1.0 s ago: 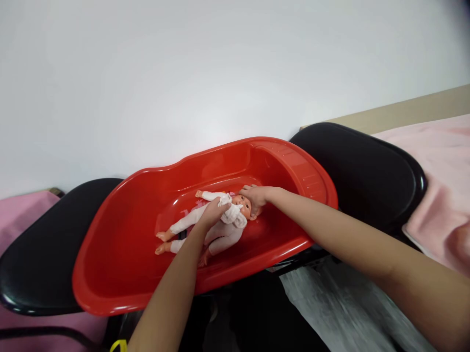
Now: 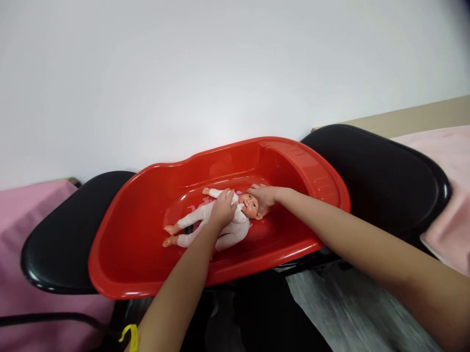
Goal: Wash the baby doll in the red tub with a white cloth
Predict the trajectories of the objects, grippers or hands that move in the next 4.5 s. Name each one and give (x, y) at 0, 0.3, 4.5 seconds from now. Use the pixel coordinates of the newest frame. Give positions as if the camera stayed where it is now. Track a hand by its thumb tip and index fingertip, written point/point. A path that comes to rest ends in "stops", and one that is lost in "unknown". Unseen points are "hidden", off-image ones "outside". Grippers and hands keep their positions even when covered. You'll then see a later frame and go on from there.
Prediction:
white washcloth: (235, 206) (233, 207) (210, 201)
left hand: (235, 202)/(234, 192) (234, 203)/(233, 195) (204, 195)/(210, 194)

